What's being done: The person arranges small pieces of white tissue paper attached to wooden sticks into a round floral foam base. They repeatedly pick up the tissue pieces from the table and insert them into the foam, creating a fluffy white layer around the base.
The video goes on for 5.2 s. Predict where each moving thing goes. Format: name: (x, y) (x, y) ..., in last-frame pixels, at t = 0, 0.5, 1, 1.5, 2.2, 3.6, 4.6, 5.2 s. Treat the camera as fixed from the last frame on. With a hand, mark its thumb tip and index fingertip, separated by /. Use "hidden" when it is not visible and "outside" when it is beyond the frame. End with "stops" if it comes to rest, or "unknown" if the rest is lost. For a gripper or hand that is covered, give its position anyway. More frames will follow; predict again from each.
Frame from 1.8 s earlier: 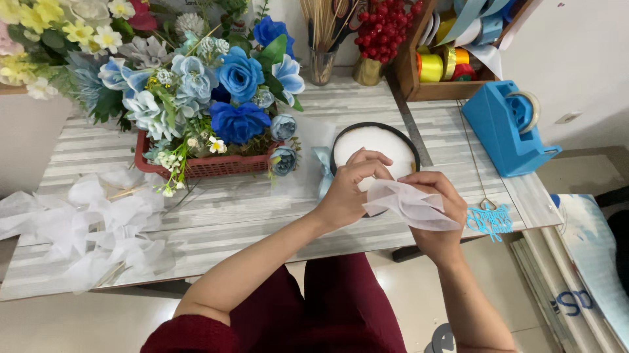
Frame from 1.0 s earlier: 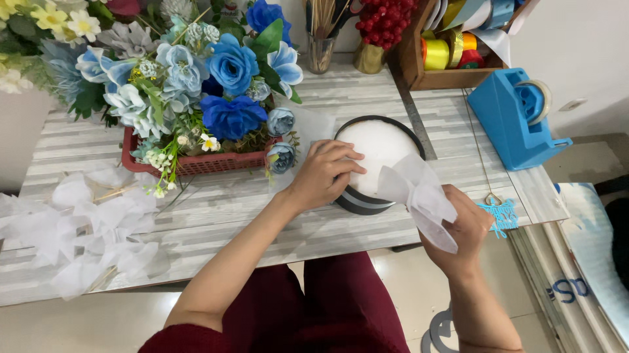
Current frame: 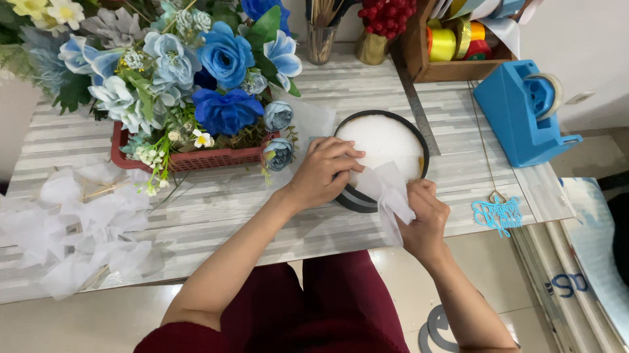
white tissue piece on wooden stick: (387, 194) (390, 198) (379, 194) (379, 192) (376, 192) (389, 193) (373, 193) (381, 189)
left hand: (348, 169)/(361, 173) (348, 170)/(362, 173) (349, 170)/(362, 172) (348, 171)/(363, 172) (350, 171)/(363, 174) (387, 195)/(370, 179) (357, 192)/(349, 201) (363, 188)/(344, 167)
right hand: (386, 196)/(399, 207) (381, 202)/(391, 197) (397, 203)/(391, 199) (390, 198)/(391, 195) (381, 194)/(382, 201) (396, 195)/(403, 193) (386, 197)/(396, 194) (403, 195)/(419, 198)

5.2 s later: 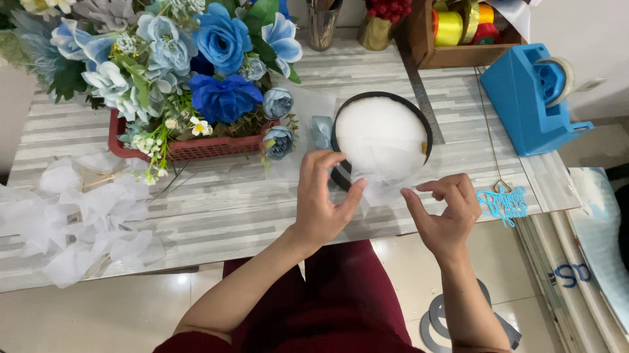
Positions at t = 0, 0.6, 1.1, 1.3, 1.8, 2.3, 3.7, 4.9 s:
white tissue piece on wooden stick: (381, 178) (348, 155) stops
white tissue piece on wooden stick: (71, 262) (71, 262) (71, 262) (71, 262) (92, 250) (45, 253) (290, 190) (327, 179)
left hand: (363, 177)/(343, 156) (358, 184)/(353, 137) (233, 210)/(239, 200) (74, 258)/(74, 253) (76, 264)/(74, 268) (17, 261)/(22, 265) (284, 199)/(275, 194) (310, 171)/(313, 171)
right hand: (405, 185)/(420, 188) (386, 197)/(385, 206) (421, 165)/(423, 158) (409, 173)/(414, 169) (406, 175)/(408, 165) (404, 174)/(406, 167) (289, 207)/(301, 185) (319, 193)/(325, 182)

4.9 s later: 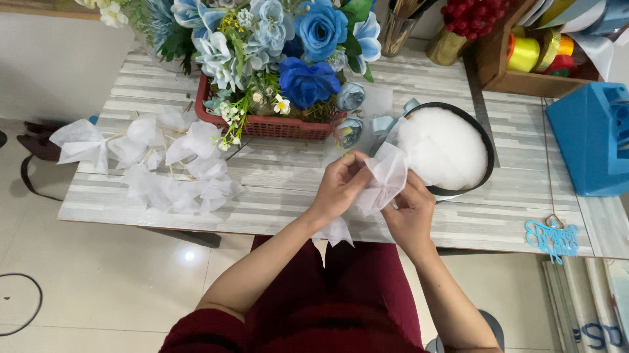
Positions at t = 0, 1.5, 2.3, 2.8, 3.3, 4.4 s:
white tissue piece on wooden stick: (383, 178) (459, 195) (444, 195) (453, 194) (457, 192) (442, 188)
left hand: (372, 167)/(374, 168) (431, 190)/(426, 186) (413, 193)/(431, 185) (430, 182)/(437, 187) (427, 180)/(431, 185) (429, 178)/(431, 187)
right hand: (373, 190)/(381, 181) (466, 189)/(463, 213) (444, 190)/(452, 197) (473, 194)/(492, 181) (466, 195)/(467, 196) (456, 191)/(454, 193)

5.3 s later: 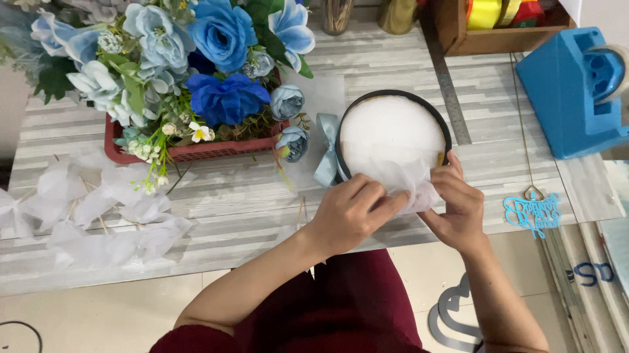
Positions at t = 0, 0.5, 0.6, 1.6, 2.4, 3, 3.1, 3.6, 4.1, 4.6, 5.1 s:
white tissue piece on wooden stick: (413, 186) (411, 174) (410, 175) (385, 181) stops
white tissue piece on wooden stick: (300, 245) (300, 245) (300, 245) (300, 245) (300, 245) (300, 258) (311, 257) (365, 268) (375, 270) (390, 273) (409, 286)
left hand: (383, 187)/(404, 193) (386, 192)/(406, 191) (391, 195)/(407, 194) (366, 194)/(375, 190) (303, 233)/(296, 214) (300, 248)/(301, 246) (312, 256)/(312, 249) (353, 254)/(354, 255) (367, 247)/(366, 253) (386, 257)/(381, 259) (405, 266)/(402, 275)
right hand: (408, 196)/(418, 194) (400, 202)/(396, 201) (402, 205)/(395, 202) (404, 223)/(397, 221) (425, 214)/(425, 213) (314, 239)/(313, 241) (323, 236)/(323, 239) (396, 246)/(391, 229) (403, 266)/(393, 271) (390, 271)/(401, 257) (427, 315)/(441, 268)

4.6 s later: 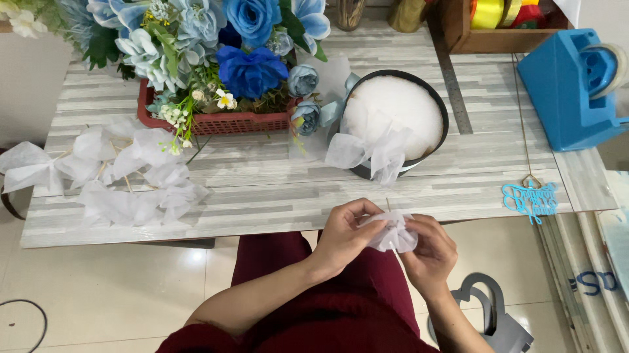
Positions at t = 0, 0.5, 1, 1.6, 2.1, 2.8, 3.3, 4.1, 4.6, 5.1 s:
white tissue piece on wooden stick: (392, 232) (409, 235) (408, 217) (444, 215) (448, 162) (432, 160) (432, 157) (435, 153) (430, 154) (423, 157)
left hand: (388, 221)/(384, 223) (406, 221)/(403, 232) (392, 203)/(393, 214) (402, 213)/(407, 200) (377, 161)/(383, 157) stops
right hand: (392, 237)/(402, 225) (424, 269)/(439, 230) (408, 225)/(416, 217) (442, 223)/(453, 222) (446, 168)/(456, 169) (433, 164)/(437, 167) (433, 162)/(437, 167) (435, 156)/(437, 161) (428, 162)/(430, 166) (425, 164)/(424, 169)

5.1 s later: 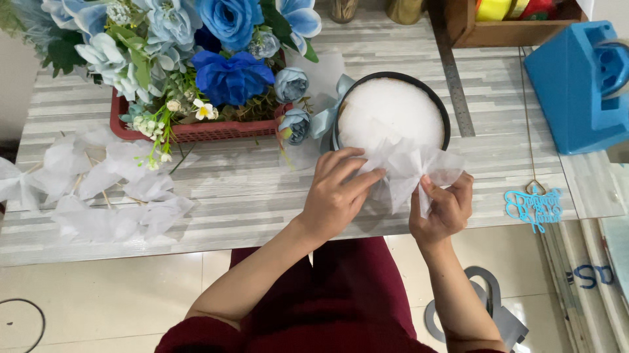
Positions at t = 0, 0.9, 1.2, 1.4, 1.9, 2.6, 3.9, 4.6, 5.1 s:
round black box with white foam: (391, 124) (391, 124) (391, 124) (391, 124) (391, 124) (391, 124) (409, 133) (399, 135) (390, 143)
white tissue piece on wooden stick: (422, 173) (412, 170) (407, 166) (406, 166) (415, 164) (367, 134) stops
white tissue piece on wooden stick: (76, 218) (76, 218) (76, 218) (76, 218) (76, 218) (76, 218) (76, 218) (47, 241) (273, 217)
left hand: (372, 175)/(382, 177) (391, 187)/(380, 170) (393, 187)/(377, 170) (393, 187)/(377, 172) (393, 178)/(387, 176) (372, 213)/(380, 185) (78, 251)/(63, 238) (46, 247)/(38, 240) (259, 217)/(258, 211)
right hand: (423, 177)/(423, 183) (415, 181)/(417, 175) (411, 178)/(412, 172) (407, 182)/(410, 169) (410, 184)/(428, 169) (458, 214)/(444, 218) (429, 172)/(428, 170) (425, 173)/(447, 156) (288, 224)/(289, 209)

